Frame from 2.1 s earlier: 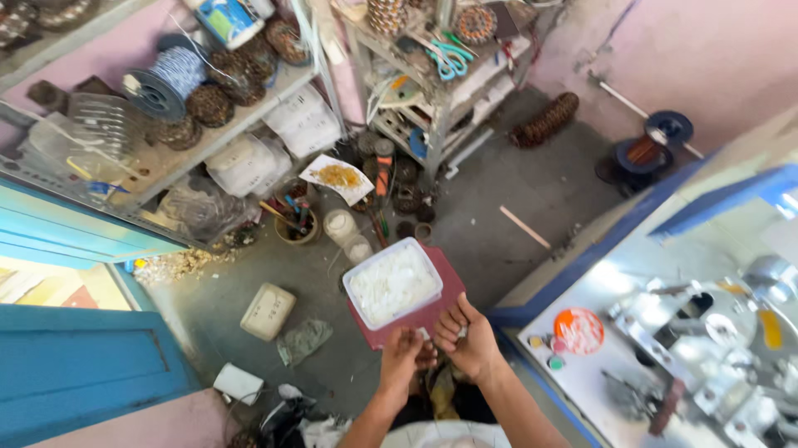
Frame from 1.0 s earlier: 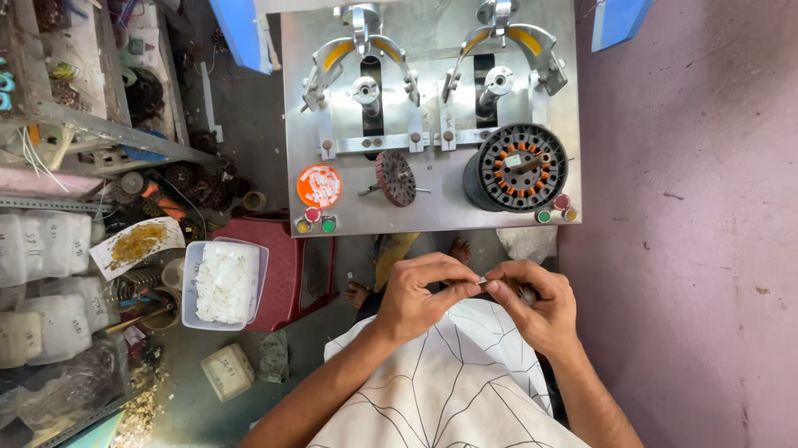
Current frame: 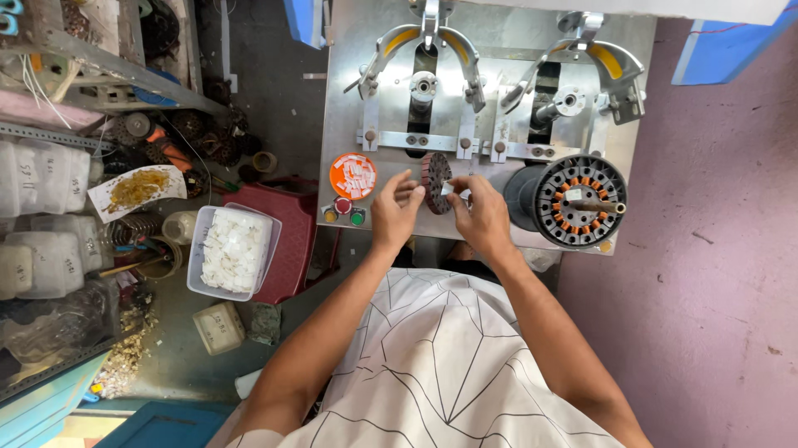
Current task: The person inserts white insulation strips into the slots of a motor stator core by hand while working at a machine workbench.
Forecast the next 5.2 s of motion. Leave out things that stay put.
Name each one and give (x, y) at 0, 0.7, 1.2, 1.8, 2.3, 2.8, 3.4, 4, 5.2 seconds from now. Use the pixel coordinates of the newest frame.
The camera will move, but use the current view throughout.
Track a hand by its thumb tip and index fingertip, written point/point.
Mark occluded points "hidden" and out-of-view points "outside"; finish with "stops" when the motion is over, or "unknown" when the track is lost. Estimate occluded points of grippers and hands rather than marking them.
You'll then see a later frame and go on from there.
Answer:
white insulation strip: (446, 188) (429, 169) (425, 174) hidden hidden hidden hidden hidden hidden
white insulation strip: hidden hidden hidden hidden hidden (423, 146) (427, 150) (426, 161) (432, 172)
left hand: (423, 189)/(413, 172) (419, 177)/(421, 164) (415, 179)/(417, 168) (430, 186)/(434, 173) (435, 172)/(440, 163) (413, 145)/(424, 141) (420, 152)/(424, 146) (419, 158)/(414, 155) (421, 177)/(421, 170)
right hand: (451, 195)/(455, 182) (434, 176)/(436, 157) (428, 177)/(431, 169) (464, 138)/(428, 152) (475, 149)/(444, 168) (479, 159)/(475, 179) (435, 146)/(439, 147) (430, 158)/(436, 161) (438, 176)/(443, 163)

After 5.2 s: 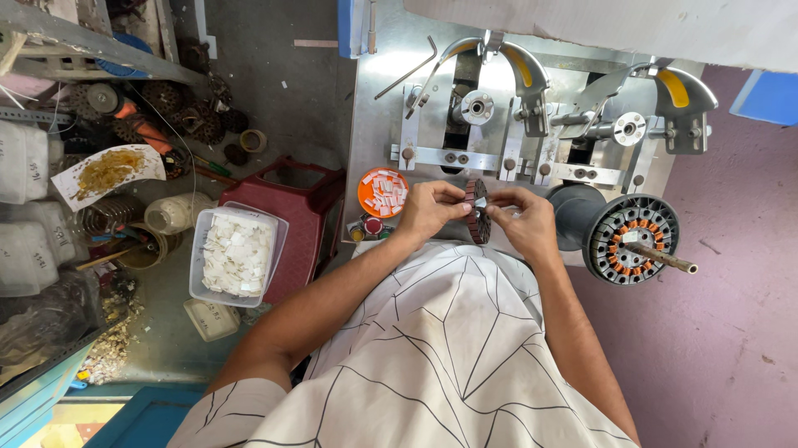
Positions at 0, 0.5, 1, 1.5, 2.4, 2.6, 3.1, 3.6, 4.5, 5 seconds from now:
reddish stator core on shaft: (478, 212) (476, 213) (489, 208) (496, 215) (485, 221) (487, 215) (477, 197) (482, 198) (502, 214) (499, 205)
left hand: (467, 207)/(464, 197) (465, 206)/(464, 197) (475, 212)/(483, 187) (485, 212)/(496, 184) (469, 207)/(473, 192) (474, 207)/(466, 184) (461, 210)/(461, 192) (465, 209)/(463, 197) (510, 247)/(494, 237) (493, 301)/(486, 298)
right hand: (488, 209)/(492, 194) (481, 207)/(483, 199) (495, 205)/(497, 201) (507, 205)/(505, 200) (487, 213)/(488, 209) (491, 206)/(495, 209) (526, 195)/(522, 207) (476, 222)/(481, 217) (565, 243)/(561, 245) (552, 251)/(549, 243)

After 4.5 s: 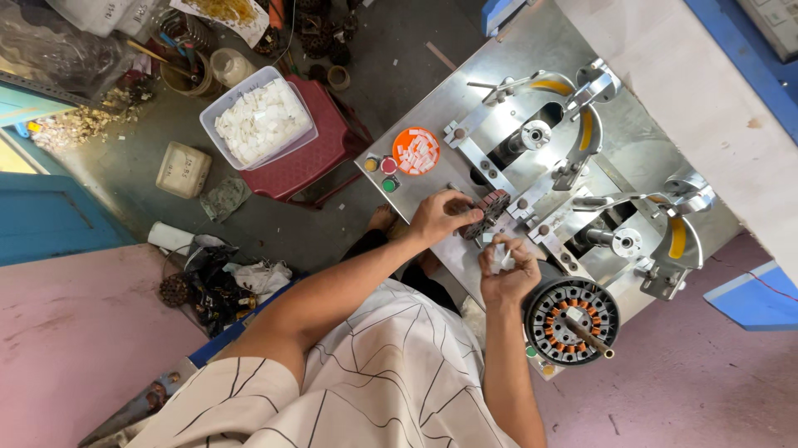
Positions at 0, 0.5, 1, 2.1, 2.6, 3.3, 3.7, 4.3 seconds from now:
large clear tub of insulation strips: (259, 119) (259, 119) (259, 119) (264, 106) (196, 68) (192, 60) (172, 51) (187, 61)
clear lid marked 14 BC: hidden hidden hidden hidden outside (143, 26) (133, 27) (159, 46)
left hand: (479, 214)/(471, 206) (428, 258)/(423, 257) (251, 257)/(253, 257) (185, 91)/(182, 79) (94, 36)/(110, 33) (99, 29)/(123, 29) (76, 24)/(97, 20) (111, 46)/(119, 49)
right hand: (518, 249)/(514, 248) (501, 261)/(503, 253) (479, 227)/(487, 229) (287, 72)/(288, 75) (231, 12)/outside outside outside outside

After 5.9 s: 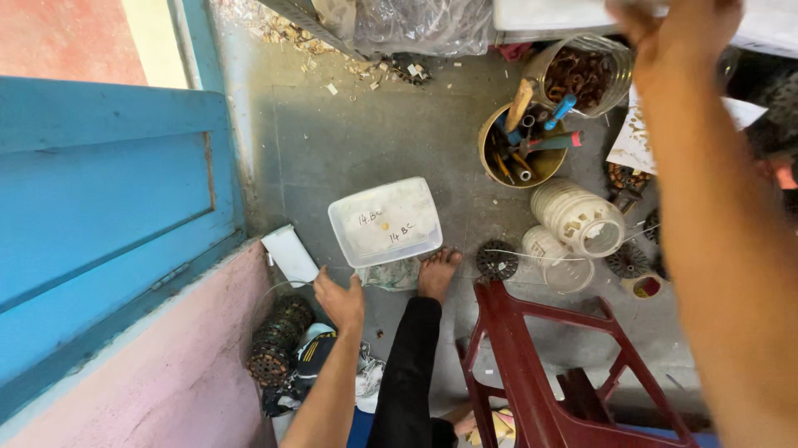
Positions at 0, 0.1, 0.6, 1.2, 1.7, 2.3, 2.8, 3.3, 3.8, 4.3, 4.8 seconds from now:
small cream tub of insulation strips: hidden (597, 56) (529, 378) (487, 434) (440, 433) (392, 428) (458, 381) (457, 384) (465, 385) (475, 383) (503, 425)
cream lid marked 13 BS: hidden (619, 45) (587, 429) outside outside outside hidden hidden hidden hidden hidden
left hand: (359, 273)/(325, 265) (374, 279)/(350, 264) (531, 420)/(527, 357) outside outside outside (466, 423)/(479, 398) (451, 388)/(455, 375) (454, 397)/(451, 386) (474, 430)/(471, 404) outside
right hand: (671, 2)/outside (637, 113)/(651, 88) outside/(620, 446) outside outside outside (542, 421)/(542, 407) outside/(508, 427) (499, 442)/(501, 429) outside/(503, 436) outside

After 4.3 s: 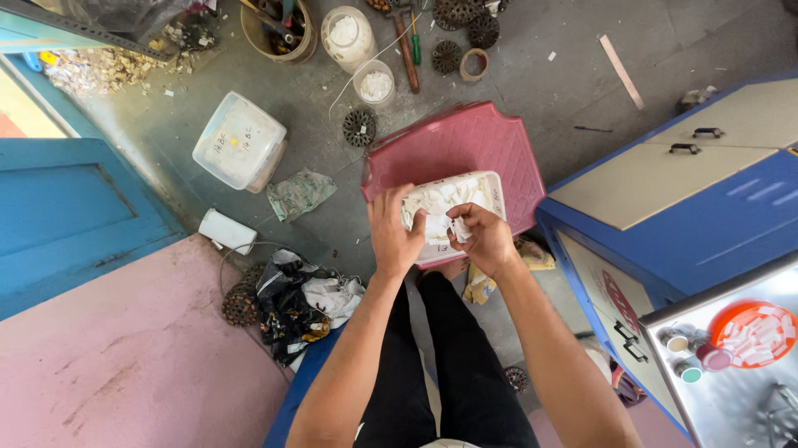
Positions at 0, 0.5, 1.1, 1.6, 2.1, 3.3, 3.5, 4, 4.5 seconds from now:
small cream tub of insulation strips: (451, 218) (482, 241) stops
handful of white insulation strips: (460, 229) (483, 265) (597, 382) outside outside hidden hidden hidden hidden
white insulation strip: hidden hidden (611, 404) outside outside outside outside outside hidden
left hand: (423, 213)/(410, 189) (478, 261)/(477, 247) (613, 398)/(617, 385) outside outside outside outside outside outside
right hand: (467, 220)/(455, 213) (480, 260)/(480, 247) (652, 368)/(605, 404) outside outside outside outside outside outside

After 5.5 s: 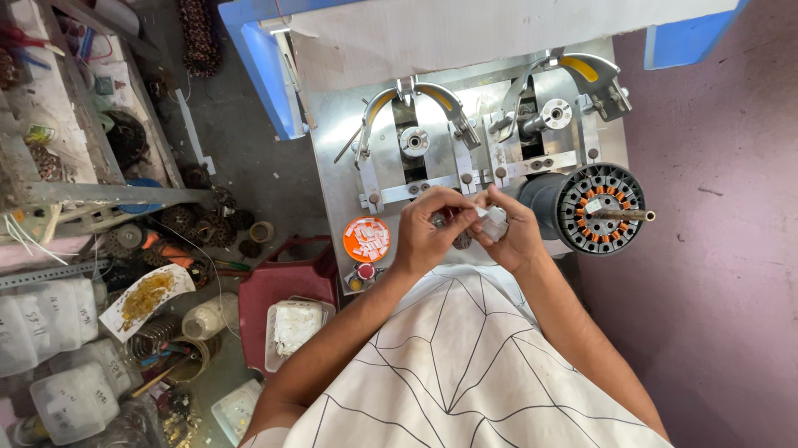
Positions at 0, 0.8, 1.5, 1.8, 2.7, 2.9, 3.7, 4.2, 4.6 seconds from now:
reddish stator core on shaft: (460, 233) (460, 233) (460, 233) (457, 222) (459, 227) (458, 228) (455, 230) (457, 227) (478, 240)
handful of white insulation strips: (494, 223) (509, 215) (490, 219) hidden hidden hidden hidden hidden hidden
white insulation strip: (479, 212) (469, 200) (461, 210) (459, 208) (461, 220) (459, 221) hidden hidden hidden
left hand: (473, 213)/(470, 207) (465, 207)/(462, 200) (453, 216)/(453, 211) (446, 212)/(446, 199) (443, 225)/(446, 211) (446, 226)/(446, 212) (446, 225)/(442, 212) (448, 227)/(450, 209) (472, 239)/(474, 220)
right hand: (499, 185)/(487, 210) (474, 203)/(477, 197) (465, 215)/(468, 202) (463, 212)/(466, 201) (466, 222)/(468, 215) (463, 222)/(464, 215) (460, 223)/(459, 215) (468, 229)/(466, 219) (496, 249)/(496, 243)

